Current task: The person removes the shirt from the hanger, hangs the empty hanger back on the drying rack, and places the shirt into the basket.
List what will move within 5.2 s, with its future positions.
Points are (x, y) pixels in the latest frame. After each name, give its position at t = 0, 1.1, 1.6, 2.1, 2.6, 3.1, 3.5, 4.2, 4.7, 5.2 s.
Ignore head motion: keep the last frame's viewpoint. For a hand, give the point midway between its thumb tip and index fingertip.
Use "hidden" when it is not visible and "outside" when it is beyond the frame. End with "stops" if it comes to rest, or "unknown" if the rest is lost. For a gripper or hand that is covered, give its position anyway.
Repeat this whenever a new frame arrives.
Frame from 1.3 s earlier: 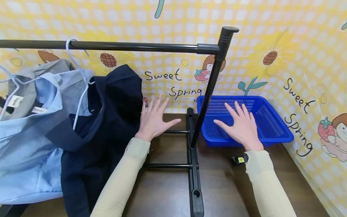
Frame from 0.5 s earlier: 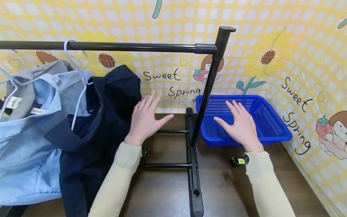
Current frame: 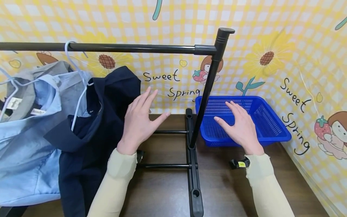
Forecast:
navy blue shirt: (98, 136) (98, 136) (105, 134) (109, 127) (112, 126) (121, 137) (134, 146) (172, 153) (171, 159) (168, 161)
light blue wire hanger: (83, 93) (83, 93) (84, 92) (83, 83) (85, 82) (94, 104) (118, 121) (163, 118) (171, 123) (176, 121)
left hand: (158, 102) (62, 89) (74, 92) (72, 83) (73, 81) (85, 104) (105, 121) (152, 118) (159, 123) (141, 131)
right hand: (215, 110) (209, 114) (207, 117) unknown

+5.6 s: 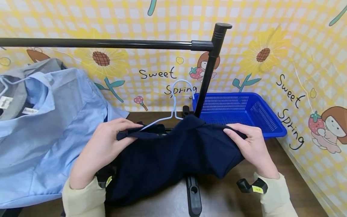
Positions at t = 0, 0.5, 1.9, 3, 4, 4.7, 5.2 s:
light blue wire hanger: (173, 119) (171, 121) (188, 127) (183, 128) (197, 128) (199, 127) (202, 131)
left hand: (135, 132) (138, 131) (151, 135) (153, 133) (150, 136) stops
right hand: (218, 129) (215, 130) (197, 133) (193, 131) (196, 130) (194, 128) (193, 133)

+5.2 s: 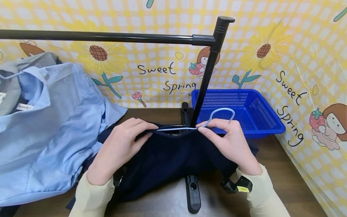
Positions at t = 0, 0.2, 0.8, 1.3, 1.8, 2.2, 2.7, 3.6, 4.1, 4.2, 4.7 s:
navy blue shirt: (168, 158) (168, 158) (168, 159) (168, 161) (169, 160) (166, 159) (159, 168) stops
light blue wire hanger: (202, 128) (202, 127) (206, 126) (205, 125) (206, 126) (208, 121) (195, 126) (175, 132) (161, 128) (157, 127) (131, 123)
left hand: (149, 131) (148, 132) (138, 136) (144, 135) (134, 136) (129, 135) (142, 127) (163, 126) (146, 120) (142, 119) (112, 113)
right hand: (193, 130) (195, 128) (204, 123) (202, 121) (205, 121) (213, 118) (199, 120) (177, 122) (177, 126) (177, 125) (181, 121)

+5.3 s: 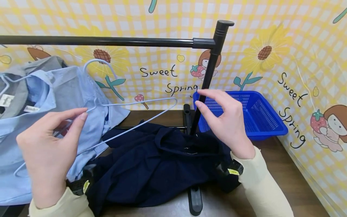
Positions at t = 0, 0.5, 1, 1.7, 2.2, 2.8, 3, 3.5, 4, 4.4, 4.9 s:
navy blue shirt: (158, 166) (158, 166) (158, 166) (158, 166) (158, 166) (158, 166) (158, 166) (158, 166) (158, 166) (158, 166) (167, 165)
light blue wire hanger: (99, 118) (86, 114) (66, 104) (47, 78) (47, 84) (56, 95) stops
left hand: (79, 110) (62, 107) (42, 99) (15, 72) (22, 76) (34, 89) (30, 85) (64, 85) (129, 115) (152, 150) (149, 162)
right hand: (191, 98) (182, 60) (164, 50) (164, 41) (165, 41) (165, 41) (165, 41) (164, 45) (178, 83) (181, 139) (193, 158)

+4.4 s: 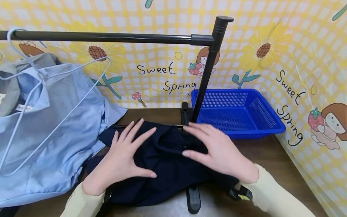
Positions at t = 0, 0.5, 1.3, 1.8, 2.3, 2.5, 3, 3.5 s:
navy blue shirt: (163, 164) (165, 166) (165, 162) (169, 157) (182, 133) (195, 121) (232, 102) (199, 148)
left hand: (149, 150) (147, 161) (145, 156) (152, 149) (170, 126) (178, 116) (210, 106) (180, 147)
right hand: (179, 138) (191, 157) (176, 155) (185, 150) (202, 128) (215, 119) (258, 103) (212, 148)

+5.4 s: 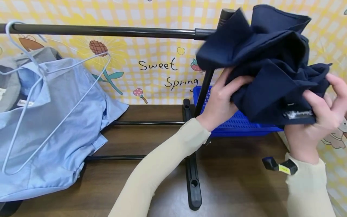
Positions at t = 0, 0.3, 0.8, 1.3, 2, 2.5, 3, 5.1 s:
navy blue shirt: (268, 72) (251, 90) (232, 111) (234, 111) (226, 114) stops
left hand: (244, 88) (229, 96) (217, 115) (221, 111) (216, 112) (161, 106) (129, 107) unknown

